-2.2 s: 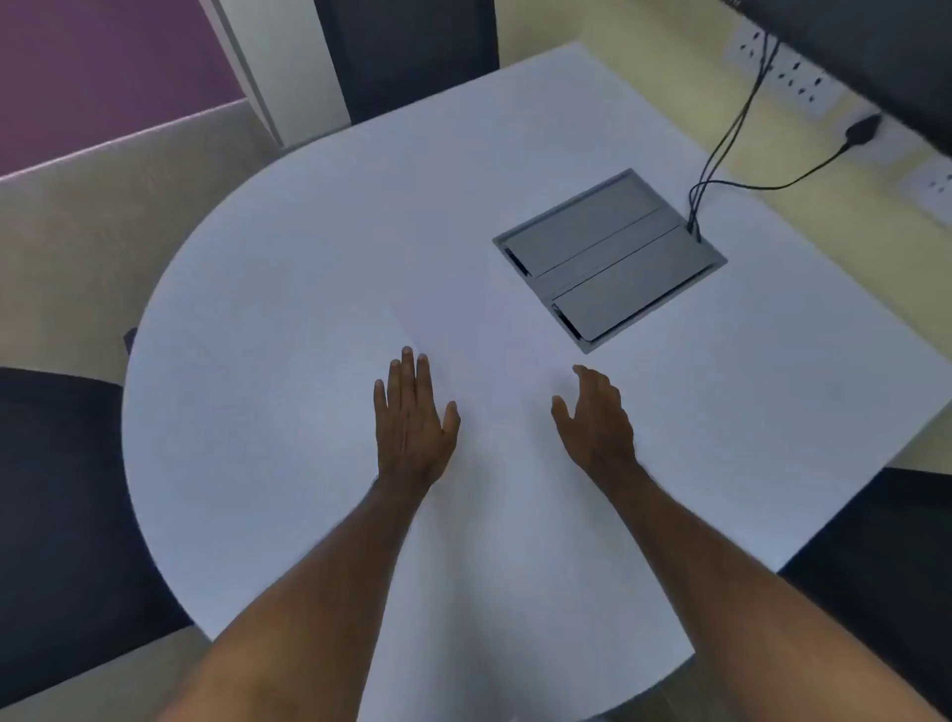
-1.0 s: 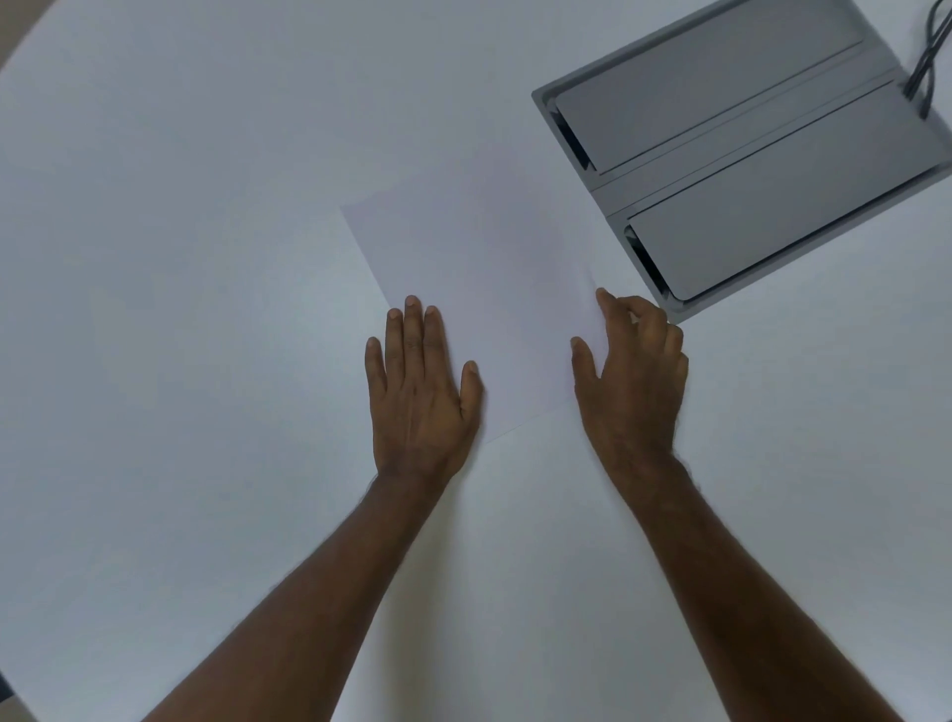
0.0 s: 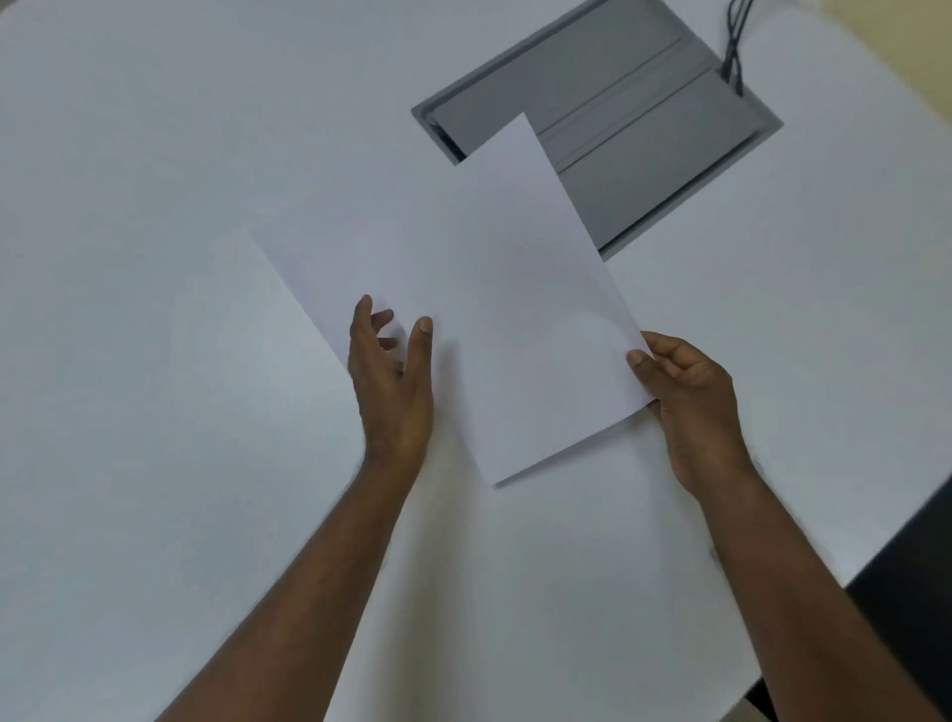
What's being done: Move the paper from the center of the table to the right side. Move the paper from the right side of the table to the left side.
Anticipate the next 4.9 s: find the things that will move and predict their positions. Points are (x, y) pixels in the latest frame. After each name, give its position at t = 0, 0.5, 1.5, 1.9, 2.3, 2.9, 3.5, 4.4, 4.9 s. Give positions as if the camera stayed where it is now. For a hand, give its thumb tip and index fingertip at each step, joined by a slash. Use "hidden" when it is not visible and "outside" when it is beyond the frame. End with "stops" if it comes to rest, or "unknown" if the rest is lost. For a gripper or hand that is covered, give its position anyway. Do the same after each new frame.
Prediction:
white paper sheet: (513, 298) (645, 362) (751, 426) (752, 417) stops
left hand: (419, 322)/(370, 299) (557, 382)/(557, 409) (661, 466)/(641, 405) (673, 460)/(656, 398) (676, 458)/(660, 396) (674, 458)/(654, 397) (677, 460)/(660, 398) (434, 332)/(390, 289) (399, 333)/(348, 302)
right hand: (632, 356)/(630, 336) (786, 406)/(788, 382) (750, 461)/(809, 431) (777, 461)/(825, 445) (767, 470)/(823, 455) (770, 471)/(834, 459) (762, 469)/(817, 456) (522, 334)/(554, 290) (476, 308)/(509, 261)

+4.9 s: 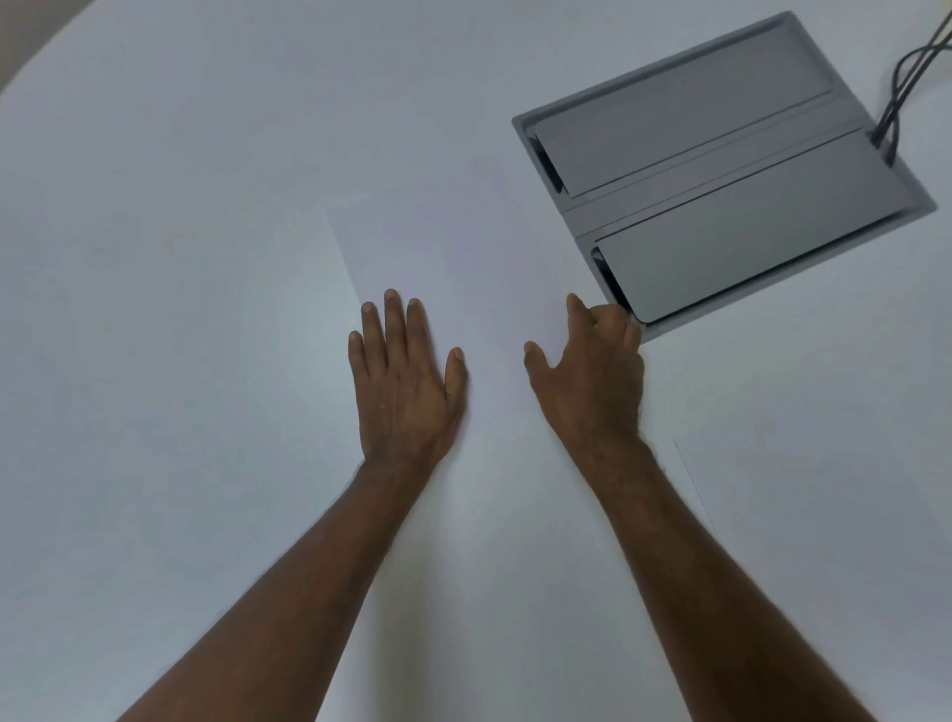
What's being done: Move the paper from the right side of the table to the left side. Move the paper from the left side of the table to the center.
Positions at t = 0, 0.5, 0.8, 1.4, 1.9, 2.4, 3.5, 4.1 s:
white paper sheet: (464, 290) (460, 291) (457, 277) (327, 343) (201, 395) (146, 398) (106, 402) (101, 402)
left hand: (448, 350)/(402, 306) (445, 351)/(403, 304) (412, 339)/(363, 295) (191, 346)/(202, 358) (79, 342)/(87, 364) (18, 374)/outside (9, 447)/outside (6, 447)/outside
right hand: (534, 342)/(581, 299) (555, 311)/(563, 289) (548, 322)/(554, 301) (367, 440)/(378, 427) (204, 482)/(241, 438) (163, 457)/(229, 398) (169, 444)/(210, 403) (165, 443)/(207, 401)

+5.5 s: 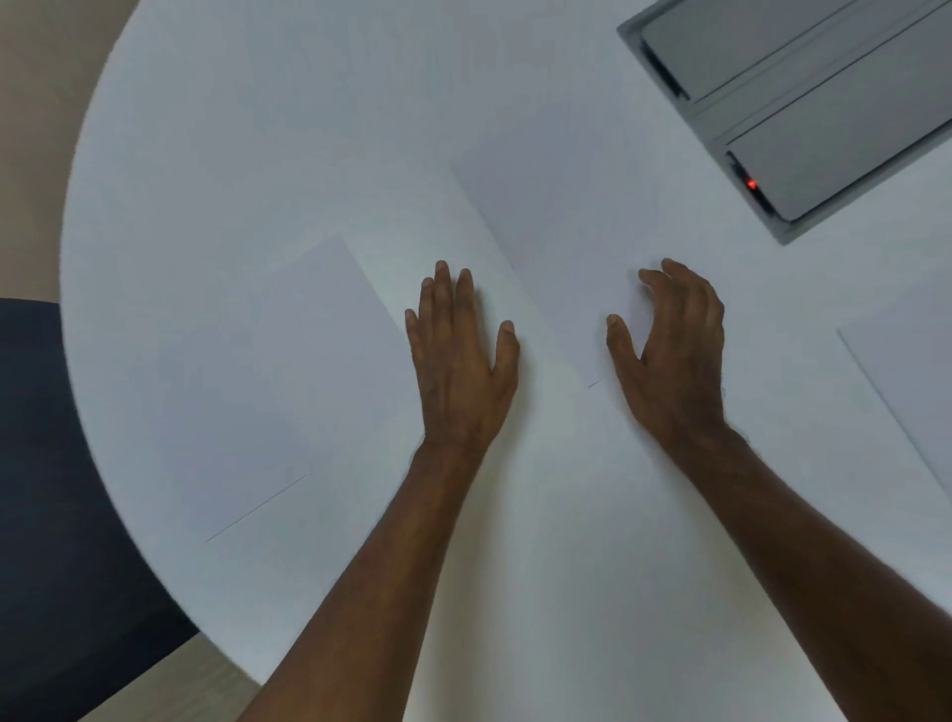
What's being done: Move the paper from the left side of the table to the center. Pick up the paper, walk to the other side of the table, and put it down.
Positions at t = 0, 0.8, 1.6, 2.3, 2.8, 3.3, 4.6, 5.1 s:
white paper sheet: (588, 238) (600, 230) (671, 405) outside outside outside outside outside
left hand: (498, 324)/(456, 274) (572, 286)/(529, 244) (567, 383)/(564, 375) outside unknown
right hand: (621, 317)/(654, 276) (685, 228)/(715, 208) (744, 384)/(743, 398) outside unknown

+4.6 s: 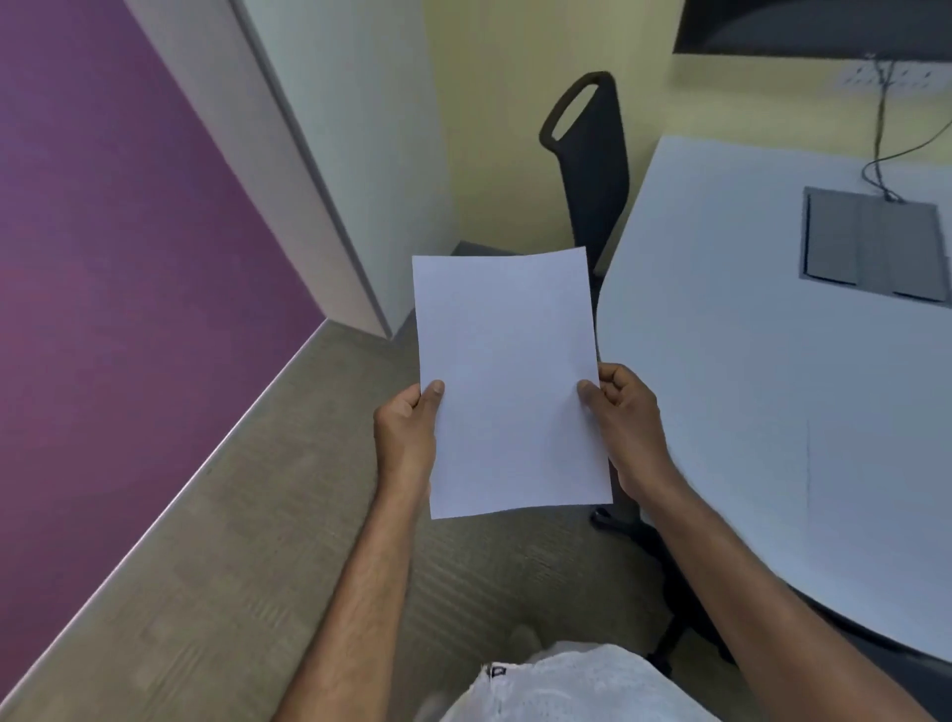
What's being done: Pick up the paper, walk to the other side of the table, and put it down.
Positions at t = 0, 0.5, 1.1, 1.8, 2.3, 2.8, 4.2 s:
white paper sheet: (509, 384) (536, 251) (627, 175) (701, 171) (686, 208) (683, 220) (687, 223)
left hand: (436, 387)/(454, 398) (487, 231)/(488, 254) (598, 140)/(589, 161) (698, 137)/(682, 129) (681, 182)/(676, 185) (679, 192)/(683, 192) (666, 202)/(685, 200)
right hand: (584, 379)/(579, 371) (587, 264)/(591, 252) (658, 201)/(670, 192) (697, 202)/(709, 202) (671, 234)/(688, 229) (646, 232)/(667, 236) (650, 225)/(668, 233)

